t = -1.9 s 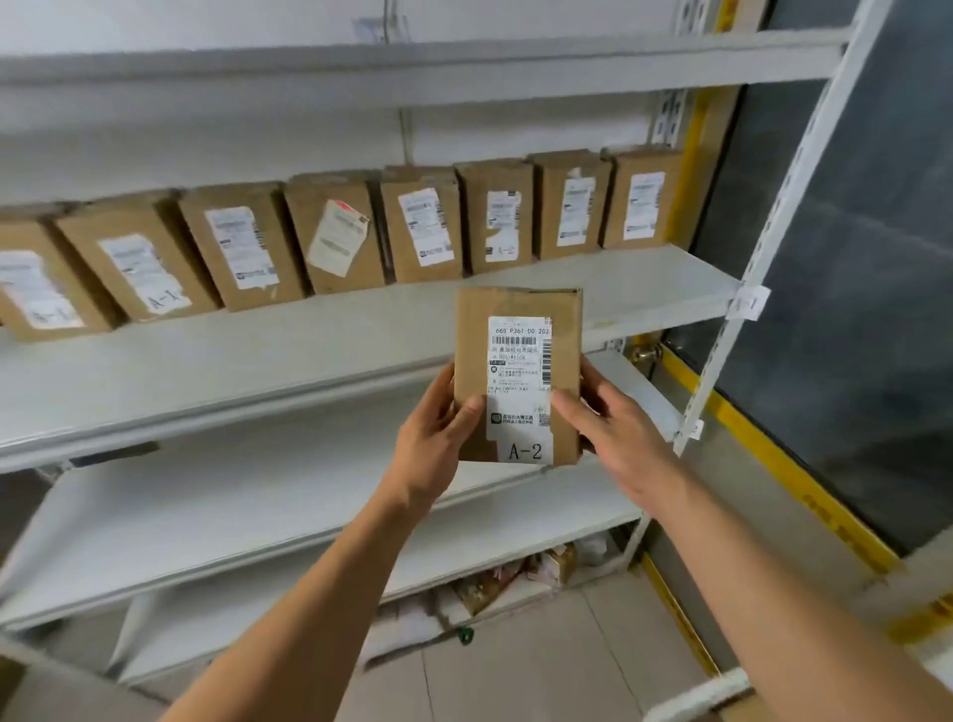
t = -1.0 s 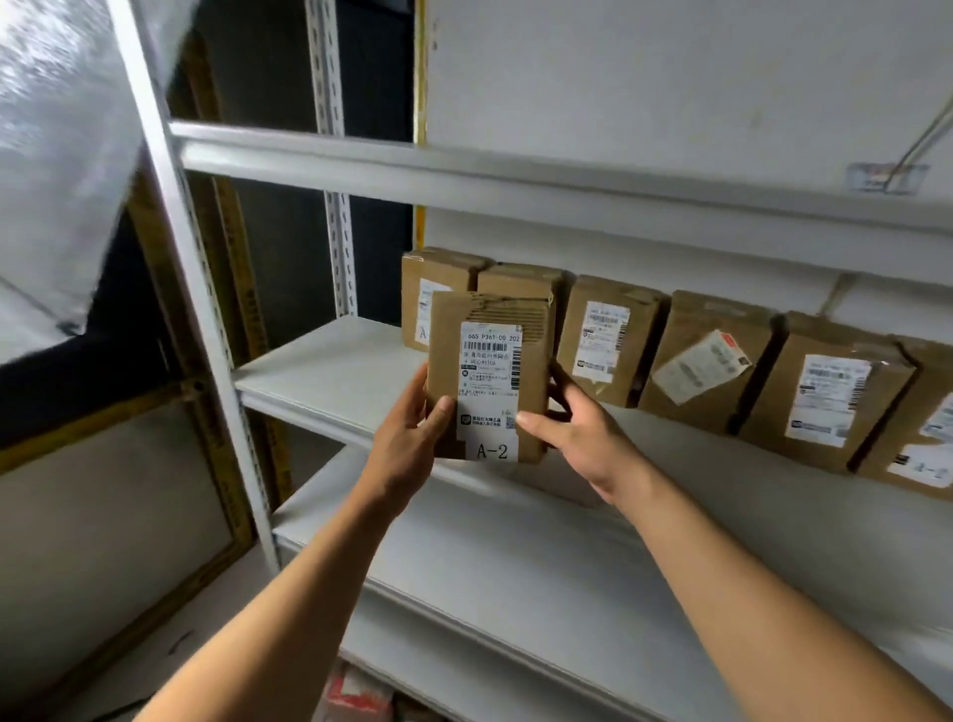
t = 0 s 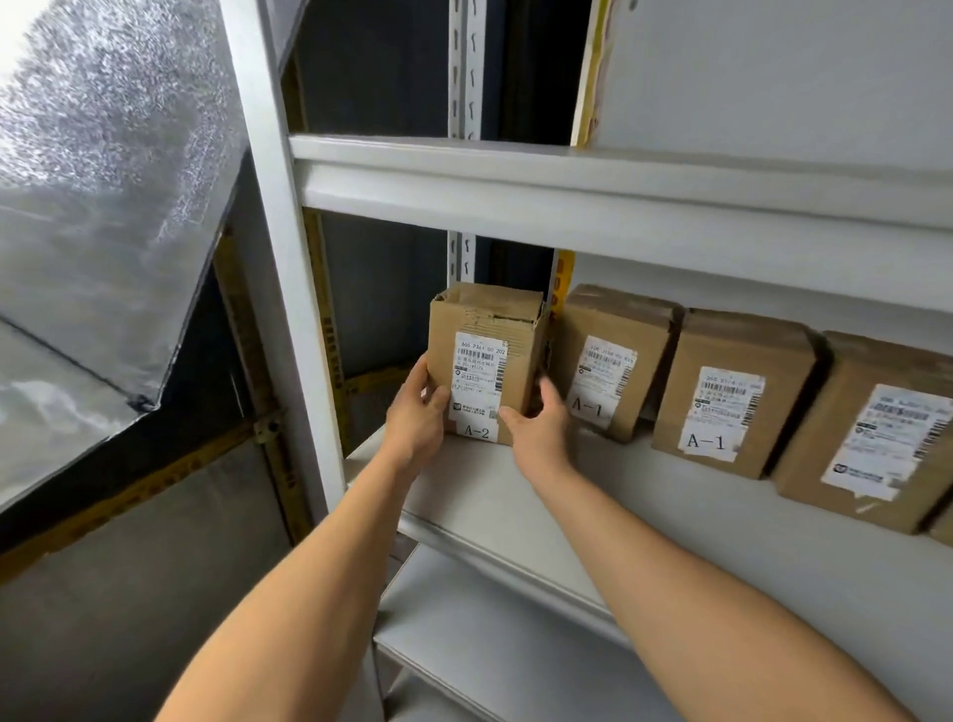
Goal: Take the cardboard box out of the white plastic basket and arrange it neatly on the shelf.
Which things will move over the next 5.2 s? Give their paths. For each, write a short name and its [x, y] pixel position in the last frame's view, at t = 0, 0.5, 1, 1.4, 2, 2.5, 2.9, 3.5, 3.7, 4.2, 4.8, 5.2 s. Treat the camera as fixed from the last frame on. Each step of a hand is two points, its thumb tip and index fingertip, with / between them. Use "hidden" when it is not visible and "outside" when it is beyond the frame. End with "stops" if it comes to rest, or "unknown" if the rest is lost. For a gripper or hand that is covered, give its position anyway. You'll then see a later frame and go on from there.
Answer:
cardboard box with A-2 label: [485, 366] [495, 338] [498, 335] [500, 340] [500, 340] hidden hidden hidden hidden hidden hidden hidden
left hand: [445, 387]/[442, 350] [457, 364]/[462, 333] [461, 362]/[459, 331] [472, 388]/[463, 384] [952, 629]/[909, 583] outside unknown
right hand: [501, 410]/[538, 371] [511, 376]/[547, 348] [506, 374]/[551, 347] [530, 415]/[547, 392] outside unknown

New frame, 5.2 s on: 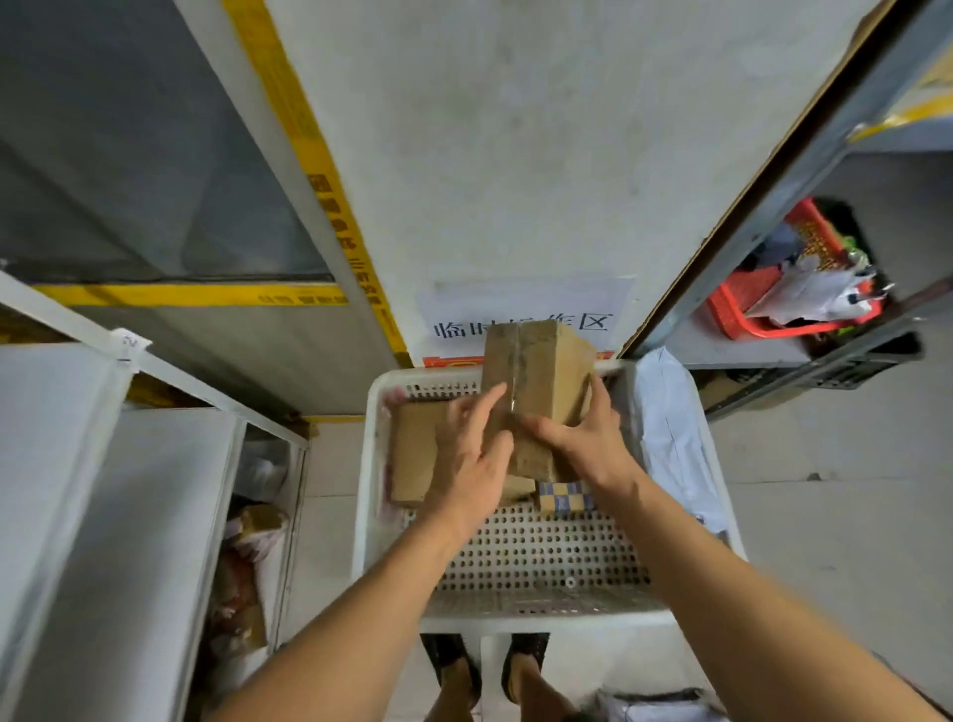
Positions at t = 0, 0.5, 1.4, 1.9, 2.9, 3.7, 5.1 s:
cardboard box with white shipping label: [538, 399] [472, 386] [401, 509] [102, 485] outside outside outside
left hand: [504, 428]/[507, 390] [411, 406]/[434, 404] [341, 528]/[337, 404] outside outside outside outside
right hand: [519, 415]/[570, 373] [508, 411]/[484, 401] [389, 504]/[340, 435] [27, 525]/[120, 372] outside outside outside

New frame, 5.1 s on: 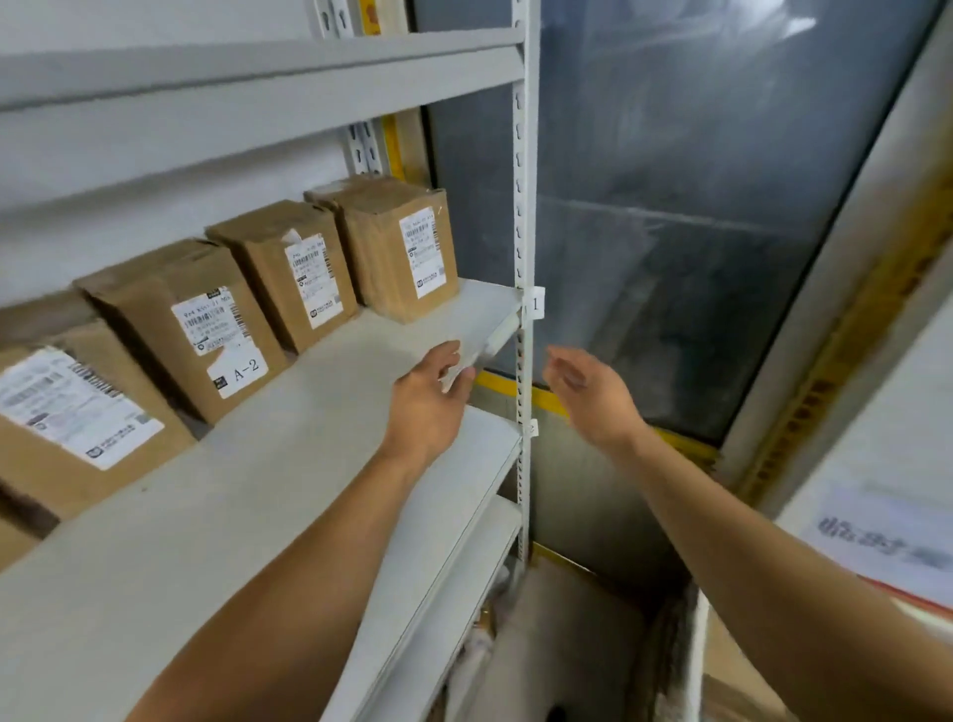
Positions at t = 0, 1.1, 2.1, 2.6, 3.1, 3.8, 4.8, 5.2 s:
pale blue-gray plastic mailer parcel: outside outside outside outside outside [939, 616] [599, 485] [468, 393]
left hand: [469, 369]/[457, 346] [950, 693]/[895, 644] outside outside outside [926, 649]/[871, 605] [608, 547]/[544, 508] [462, 462]/[421, 421]
right hand: [551, 370]/[545, 354] outside outside outside outside outside [657, 486]/[690, 402] [528, 437]/[511, 413]

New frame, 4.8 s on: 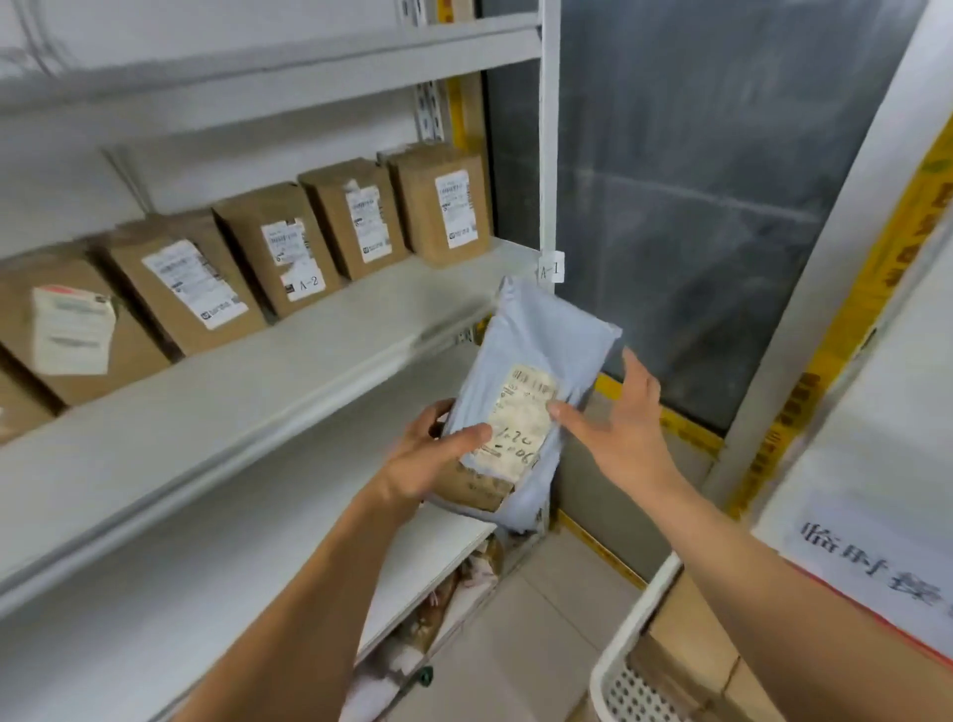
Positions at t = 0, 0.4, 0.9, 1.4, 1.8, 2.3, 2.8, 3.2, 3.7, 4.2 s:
pale blue-gray plastic mailer parcel: [524, 405] [422, 310] [378, 218] [378, 208] [380, 204] [383, 205] stops
left hand: [493, 434]/[471, 409] [400, 349]/[391, 324] [367, 263]/[356, 232] [372, 263]/[354, 217] [375, 255]/[359, 211] [377, 258]/[358, 218] [364, 267]/[351, 257] [403, 326]/[396, 303] [613, 486]/[607, 454] [818, 677]/[795, 630]
right hand: [551, 403]/[616, 351] [462, 348]/[460, 332] [420, 253]/[413, 233] [414, 237]/[405, 221] [419, 234]/[410, 225] [418, 235]/[412, 226] [431, 253]/[436, 233] [475, 333]/[481, 314] [699, 551]/[712, 529] outside

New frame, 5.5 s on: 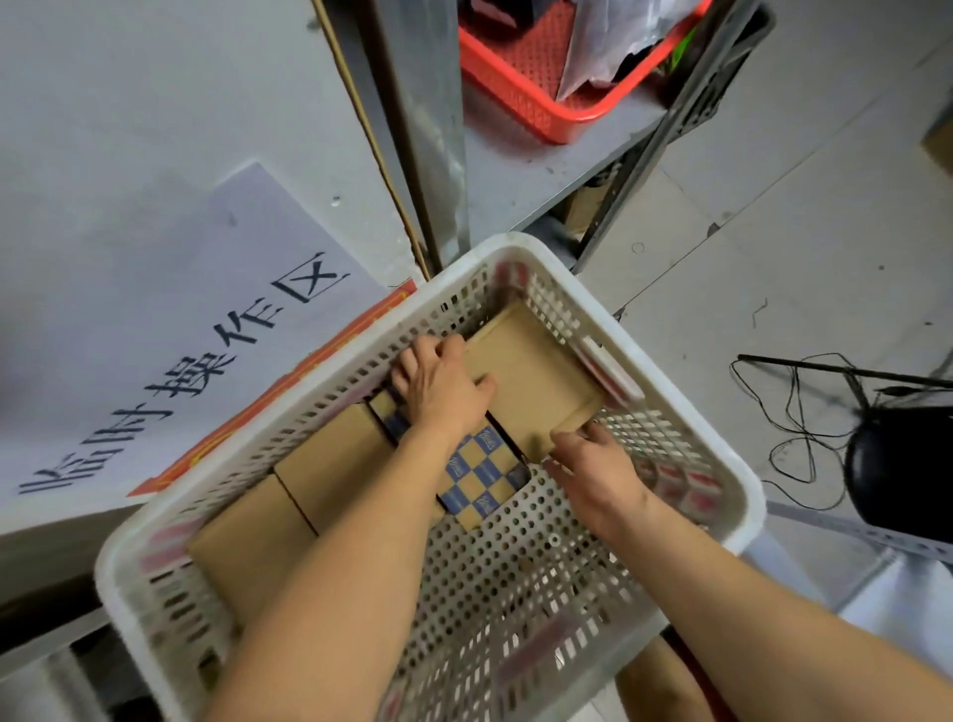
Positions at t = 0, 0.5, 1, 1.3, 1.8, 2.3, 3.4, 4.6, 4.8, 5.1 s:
cardboard box with A-1 and 0180 labels: [529, 380] [553, 406] [468, 485] [376, 568] outside outside hidden hidden hidden hidden
left hand: [492, 374]/[461, 345] [509, 402]/[483, 372] [232, 713]/[280, 634] outside/[182, 674] unknown
right hand: [553, 440]/[568, 424] [592, 445]/[594, 441] [596, 474]/[555, 434] [531, 602]/[473, 458] unknown

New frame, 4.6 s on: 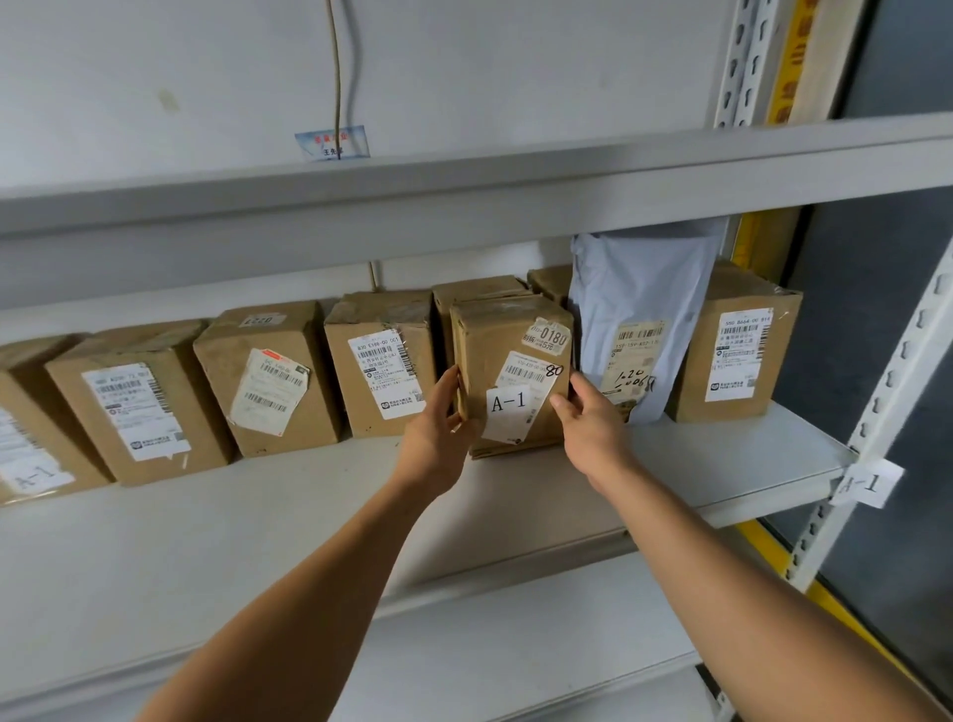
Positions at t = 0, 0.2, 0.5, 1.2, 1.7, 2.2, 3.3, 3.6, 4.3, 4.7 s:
cardboard box with A-1 and 0180 labels: [514, 378] [512, 378] [514, 380] [539, 376] [539, 376] hidden hidden hidden hidden hidden
left hand: [485, 421]/[463, 367] [479, 419]/[459, 367] [477, 416]/[457, 367] [525, 607]/[535, 557] outside unknown
right hand: [556, 392]/[558, 370] [556, 393]/[554, 374] [554, 403]/[561, 376] [667, 677]/[676, 631] outside unknown

